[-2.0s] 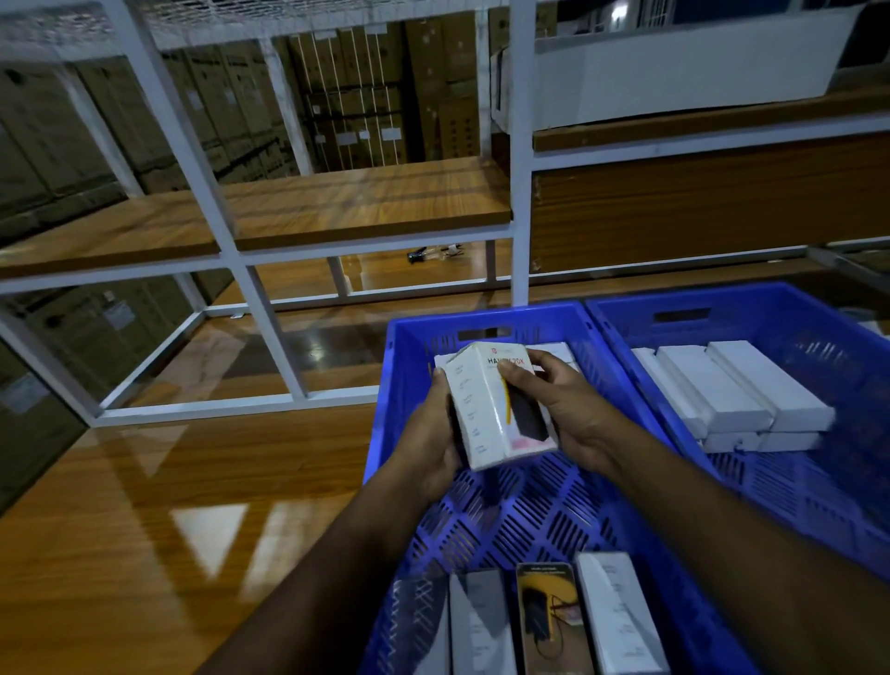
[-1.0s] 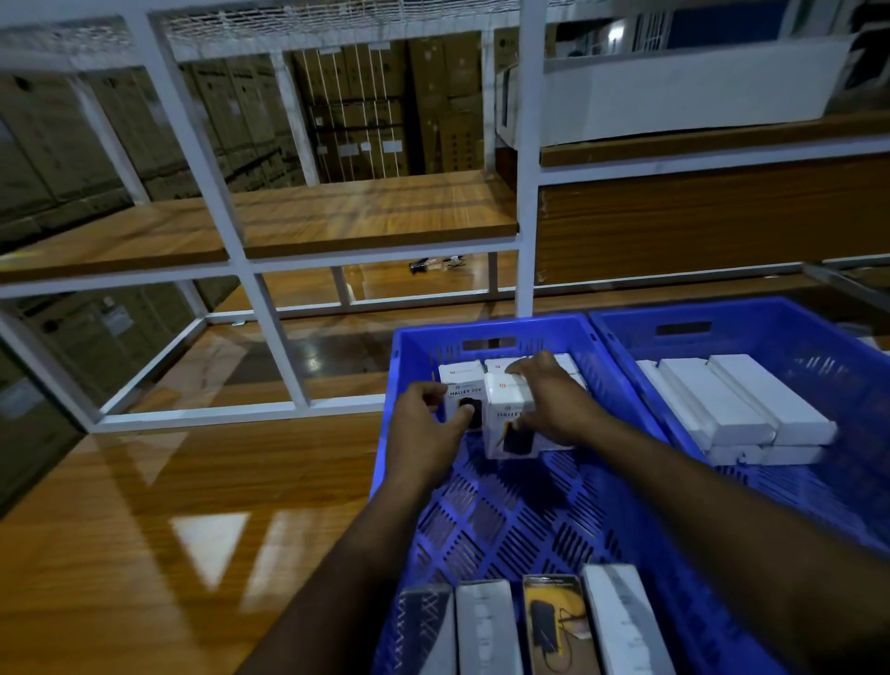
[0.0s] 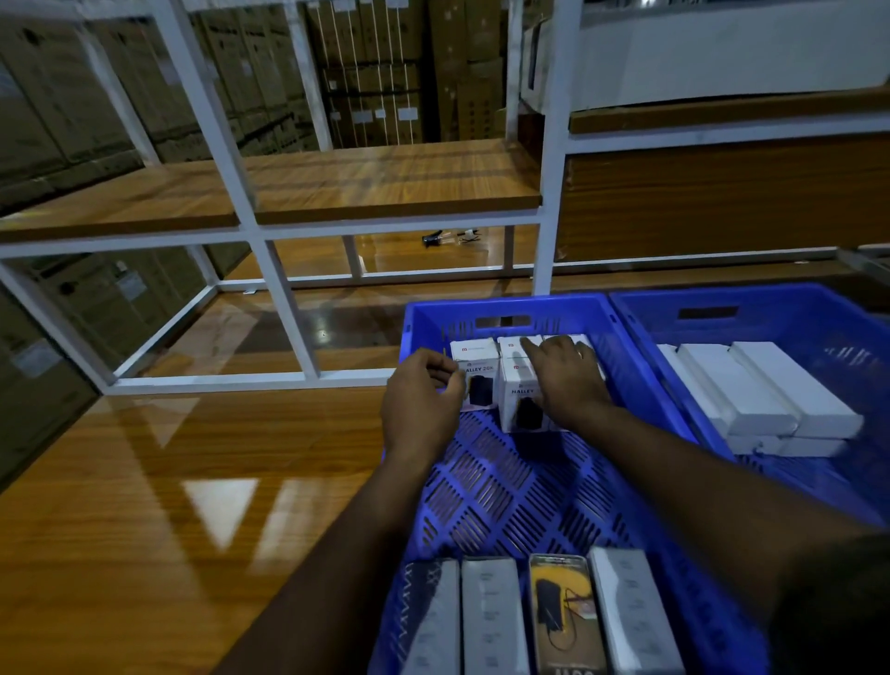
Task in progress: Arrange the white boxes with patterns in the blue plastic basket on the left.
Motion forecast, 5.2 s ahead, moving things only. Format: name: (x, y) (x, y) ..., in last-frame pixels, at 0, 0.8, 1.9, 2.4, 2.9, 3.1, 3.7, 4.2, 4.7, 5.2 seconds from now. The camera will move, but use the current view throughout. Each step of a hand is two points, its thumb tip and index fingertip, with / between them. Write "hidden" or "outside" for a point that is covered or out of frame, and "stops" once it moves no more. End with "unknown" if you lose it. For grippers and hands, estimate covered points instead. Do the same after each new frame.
white printed charger box: (634, 611) (637, 622) (615, 573) (541, 442) (525, 396) (511, 392) (511, 391) (487, 378) (507, 388) (518, 407)
left hand: (461, 371)/(455, 372) (521, 456)/(501, 436) (525, 454)/(505, 436) (509, 424)/(488, 416) (500, 383)/(465, 381) (471, 362)/(434, 360) (472, 367)/(450, 373) (482, 352)/(501, 365) (508, 388)/(491, 378) (472, 404)/(458, 382)
right hand: (535, 395)/(527, 341) (587, 547)/(603, 540) (541, 511)/(576, 500) (552, 383)/(575, 382) (567, 369)/(562, 371) (545, 379)/(534, 383) (510, 409)/(543, 379) (513, 394)/(505, 374) (511, 384)/(527, 349) (502, 412)/(519, 362)

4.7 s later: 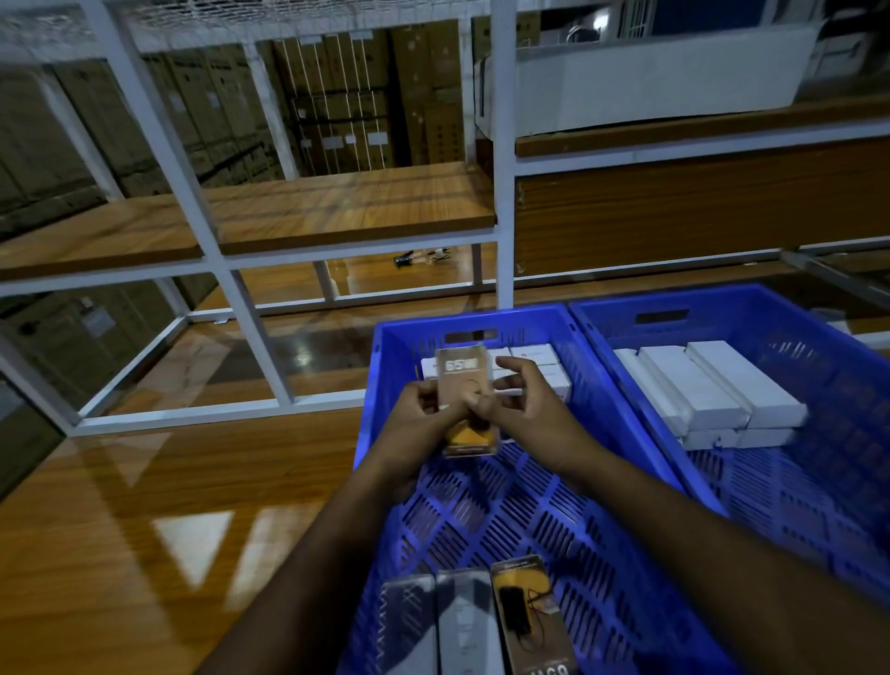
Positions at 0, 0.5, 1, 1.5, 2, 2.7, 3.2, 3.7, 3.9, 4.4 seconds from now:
white printed charger box: (467, 401) (479, 419) (447, 389) (447, 405) (455, 406) (454, 408) (437, 415) stops
white printed charger box: (534, 619) (534, 619) (534, 619) (534, 619) (534, 619) (534, 619) (534, 619) (553, 617) (541, 563) (495, 451)
left hand: (472, 401)/(456, 392) (439, 419)/(423, 399) (404, 397)/(397, 377) (430, 399)/(407, 379) (453, 396)/(429, 380) (449, 385)/(424, 364) (451, 441)/(444, 432) (440, 458)/(437, 439) (442, 450)/(435, 431) (486, 459)/(462, 436)
right hand: (471, 397)/(488, 362) (467, 425)/(482, 375) (455, 396)/(454, 345) (469, 407)/(459, 374) (495, 387)/(514, 348) (491, 397)/(502, 350) (497, 531)/(509, 536) (512, 583)/(521, 559) (511, 515)/(518, 509) (515, 428)/(507, 404)

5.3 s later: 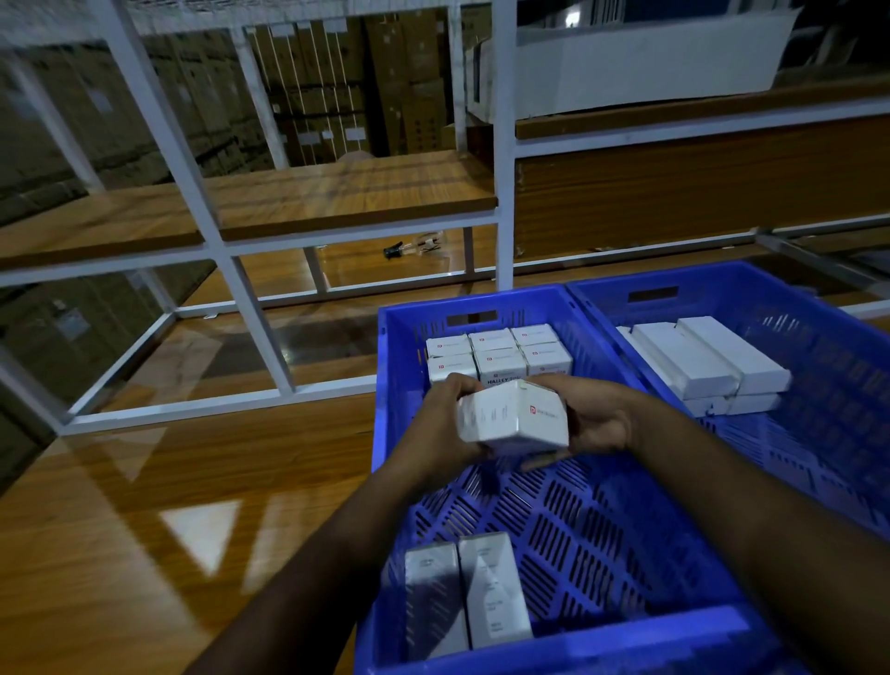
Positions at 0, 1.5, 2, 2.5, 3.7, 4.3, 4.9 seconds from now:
white printed charger box: (513, 418) (532, 432) (554, 398) (547, 401) (571, 401) stops
white printed charger box: (494, 589) (494, 589) (494, 589) (494, 589) (510, 528) (494, 403) (488, 376)
left hand: (489, 452)/(481, 398) (521, 452)/(497, 406) (496, 435)/(474, 396) (467, 405)/(457, 385) (435, 380)/(425, 366) (522, 447)/(473, 387) (449, 374)/(476, 376)
right hand: (520, 384)/(504, 406) (543, 443)/(513, 378) (573, 395)/(563, 368) (563, 397)/(557, 366) (485, 483)/(495, 474) (503, 377)/(500, 363) (501, 334)/(479, 351)

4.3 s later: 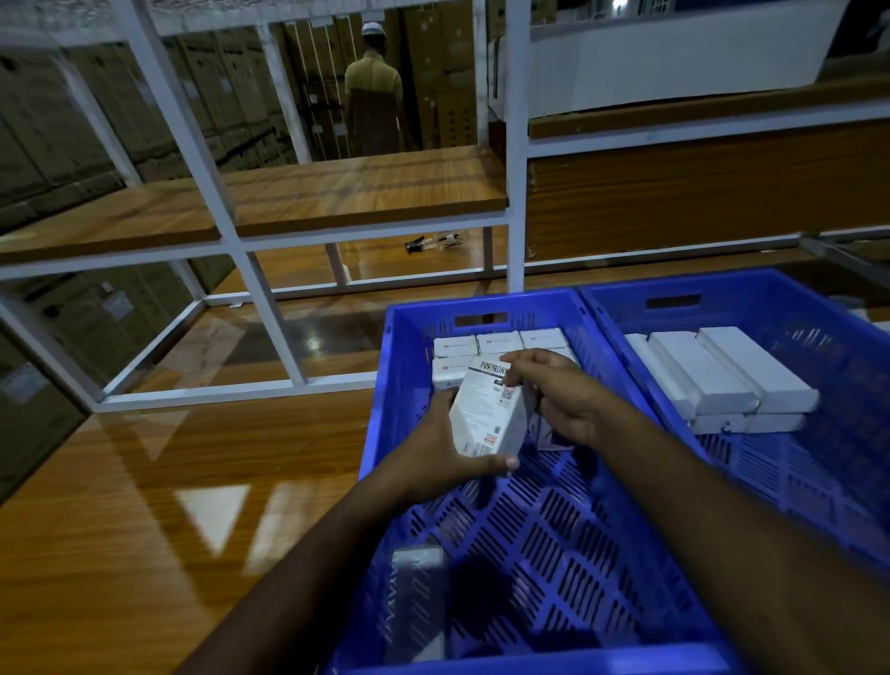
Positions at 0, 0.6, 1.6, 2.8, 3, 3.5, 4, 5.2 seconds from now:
white printed charger box: (489, 411) (484, 383) (506, 402) (509, 419) stops
white printed charger box: (416, 604) (416, 604) (416, 604) (416, 602) (417, 605) (418, 602) (418, 599) (463, 406)
left hand: (511, 458)/(470, 392) (444, 379)/(473, 382) (446, 391)/(433, 365) (398, 424)/(408, 395) (384, 425)/(408, 396) (386, 421)/(406, 398) (387, 420)/(408, 398) (464, 398)/(443, 381)
right hand: (501, 384)/(499, 369) (499, 341)/(477, 357) (511, 406)/(509, 352) (401, 564)/(418, 563) (391, 554)/(417, 542) (399, 573)/(423, 560) (402, 557)/(434, 537) (488, 344)/(477, 372)

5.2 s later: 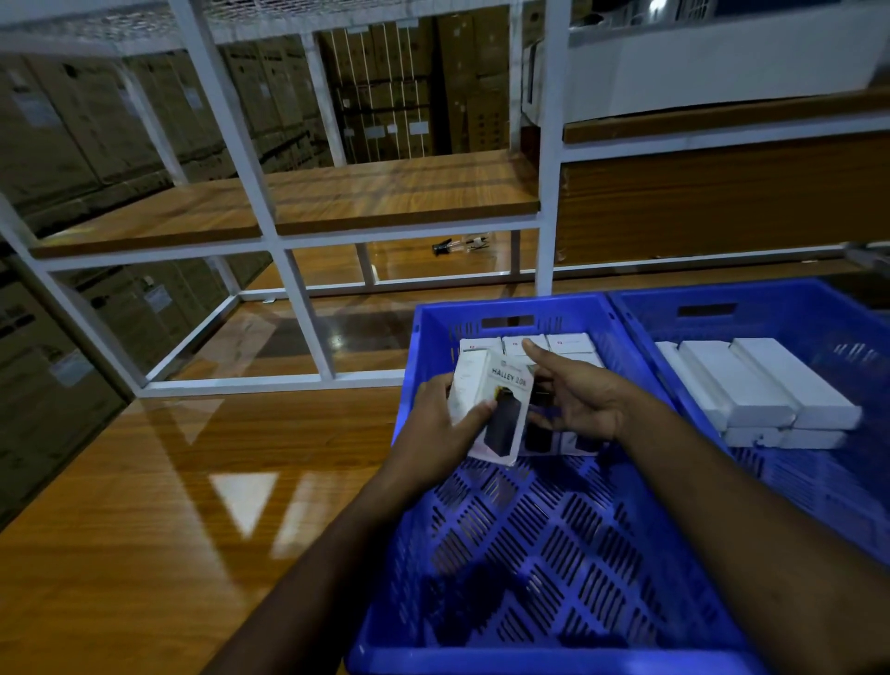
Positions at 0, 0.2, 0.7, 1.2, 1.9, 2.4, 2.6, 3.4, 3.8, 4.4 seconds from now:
left hand: (490, 397)/(470, 380) (472, 380)/(482, 383) (453, 385)/(477, 392) (483, 378)/(458, 379) (502, 426)/(437, 362) (497, 427)/(439, 364) (499, 433)/(449, 375) (500, 378)/(455, 373) (517, 382)/(502, 352) (520, 377)/(508, 349)
right hand: (516, 345)/(503, 372) (518, 344)/(502, 366) (510, 339)/(499, 355) (492, 371)/(481, 352) (476, 406)/(478, 352) (499, 404)/(476, 364) (509, 414)/(480, 370) (534, 376)/(556, 350) (533, 377)/(548, 348) (532, 373)/(547, 346)

